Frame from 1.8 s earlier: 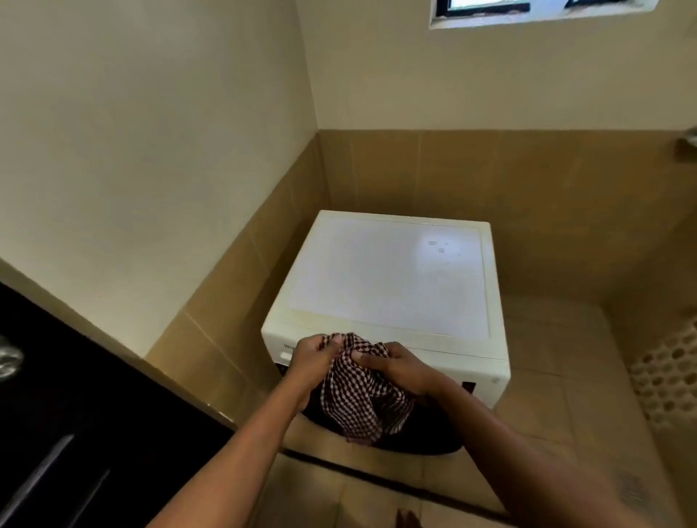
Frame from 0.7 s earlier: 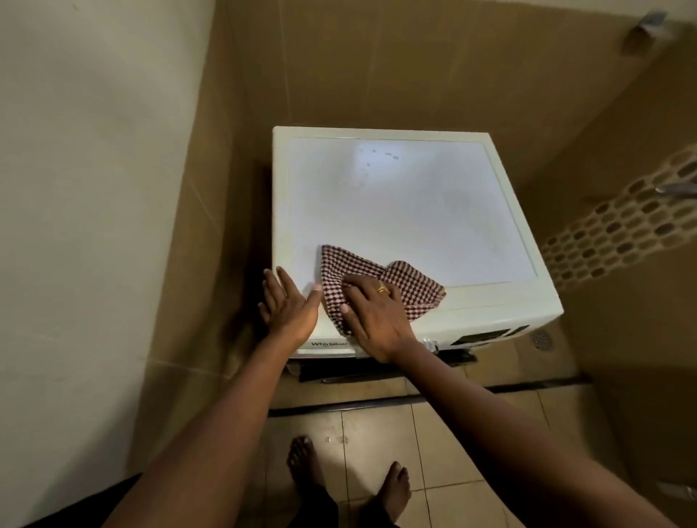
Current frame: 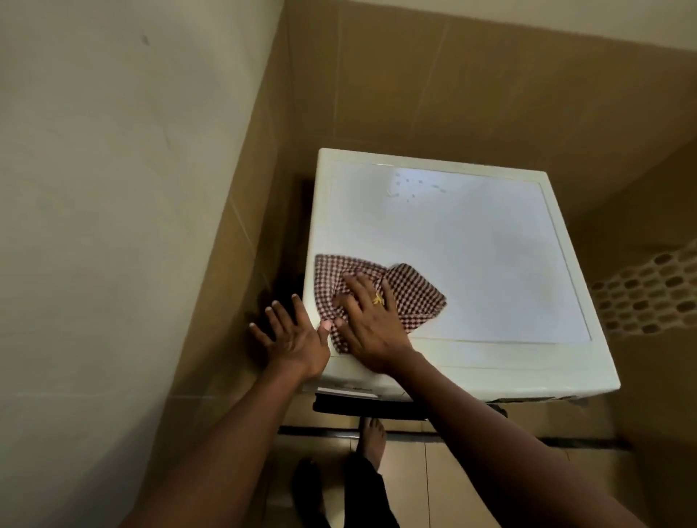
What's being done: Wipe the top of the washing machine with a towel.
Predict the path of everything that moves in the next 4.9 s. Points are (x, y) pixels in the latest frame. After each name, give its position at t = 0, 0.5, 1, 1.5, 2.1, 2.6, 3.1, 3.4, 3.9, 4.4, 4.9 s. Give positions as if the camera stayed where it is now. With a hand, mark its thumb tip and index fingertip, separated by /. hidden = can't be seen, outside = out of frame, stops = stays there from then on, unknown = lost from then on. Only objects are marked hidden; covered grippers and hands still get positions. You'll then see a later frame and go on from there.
red and white checkered towel: (372, 296) (397, 271) (416, 229) (398, 188) (375, 180) (457, 191) (494, 200) (535, 208) (535, 193) (544, 247) (551, 282)
left hand: (325, 319)/(292, 297) (334, 256)/(295, 244) (357, 232)/(306, 225) (355, 235)/(305, 224) (354, 241)/(304, 225) (358, 247)/(308, 217) (428, 215)/(421, 183) (449, 209)/(450, 183) (447, 215)/(460, 196) (446, 225)/(458, 206) (445, 255)/(462, 238)
right hand: (340, 319)/(341, 301) (369, 288)/(367, 260) (389, 245)/(389, 217) (368, 197)/(372, 174) (355, 196)/(349, 173) (424, 195)/(432, 173) (457, 198)/(469, 177) (499, 208)/(507, 188) (515, 193)/(525, 175) (506, 246)/(512, 222) (528, 287)/(526, 260)

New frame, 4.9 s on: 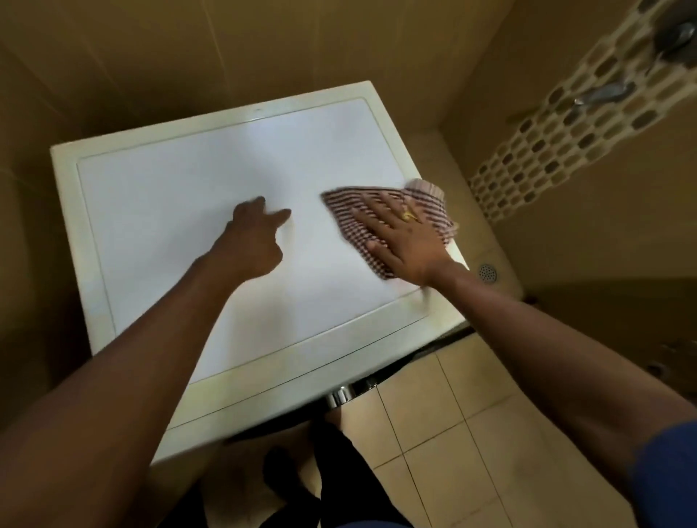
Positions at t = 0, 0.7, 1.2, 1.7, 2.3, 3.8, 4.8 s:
red and white checkered towel: (392, 224) (392, 294) (368, 290) (344, 255) (190, 333) (417, 310) (434, 252)
left hand: (267, 238)/(283, 207) (265, 284)/(287, 242) (238, 297)/(268, 251) (181, 332)/(211, 286) (109, 421)/(99, 365) (254, 373)/(259, 338) (350, 306)/(349, 274)
right hand: (372, 239)/(361, 207) (367, 310)/(360, 270) (342, 314)/(330, 275) (314, 277)/(305, 238) (169, 375)/(139, 337) (371, 312)/(378, 274) (425, 274)/(420, 235)

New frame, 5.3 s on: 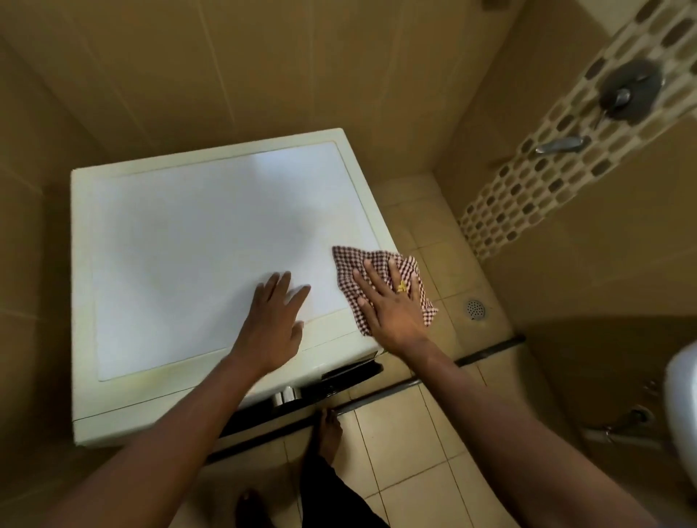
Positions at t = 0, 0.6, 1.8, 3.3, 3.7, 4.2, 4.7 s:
red and white checkered towel: (381, 286) (244, 421) (385, 522) (689, 226) (681, 123) (612, 135) (612, 97)
left hand: (296, 323)/(302, 288) (237, 376)/(250, 387) (420, 504)/(380, 465) (696, 183)/(693, 146) outside (644, 102)/(601, 69) (631, 57)/(596, 75)
right hand: (362, 299)/(358, 272) (232, 404)/(240, 404) (470, 510)/(468, 511) outside outside/(695, 78) (640, 107)/(620, 78) (624, 83)/(617, 80)

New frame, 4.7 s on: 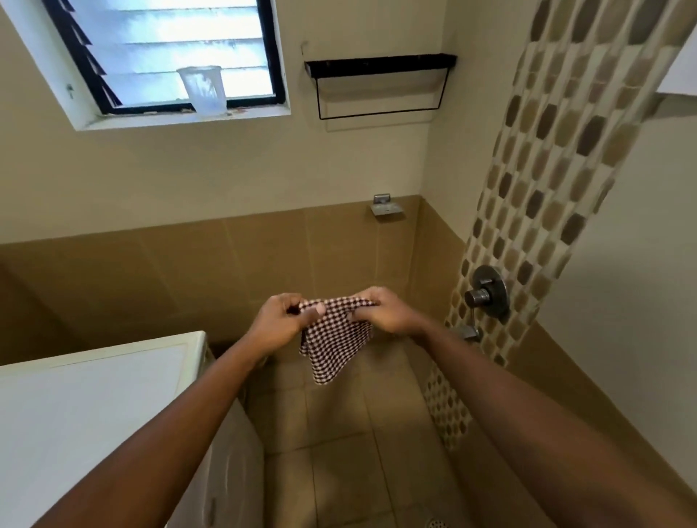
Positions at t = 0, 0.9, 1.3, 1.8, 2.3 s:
red and white checkered towel: (334, 334) (313, 206) (322, 137) (337, 31) (334, 57)
left hand: (324, 307)/(314, 315) (286, 204)/(298, 199) (312, 138)/(312, 123) (330, 39)/(330, 31) (318, 54)/(324, 48)
right hand: (350, 320)/(347, 317) (340, 193)/(325, 198) (334, 133)/(328, 121) (349, 41)/(344, 28) (348, 53)/(344, 52)

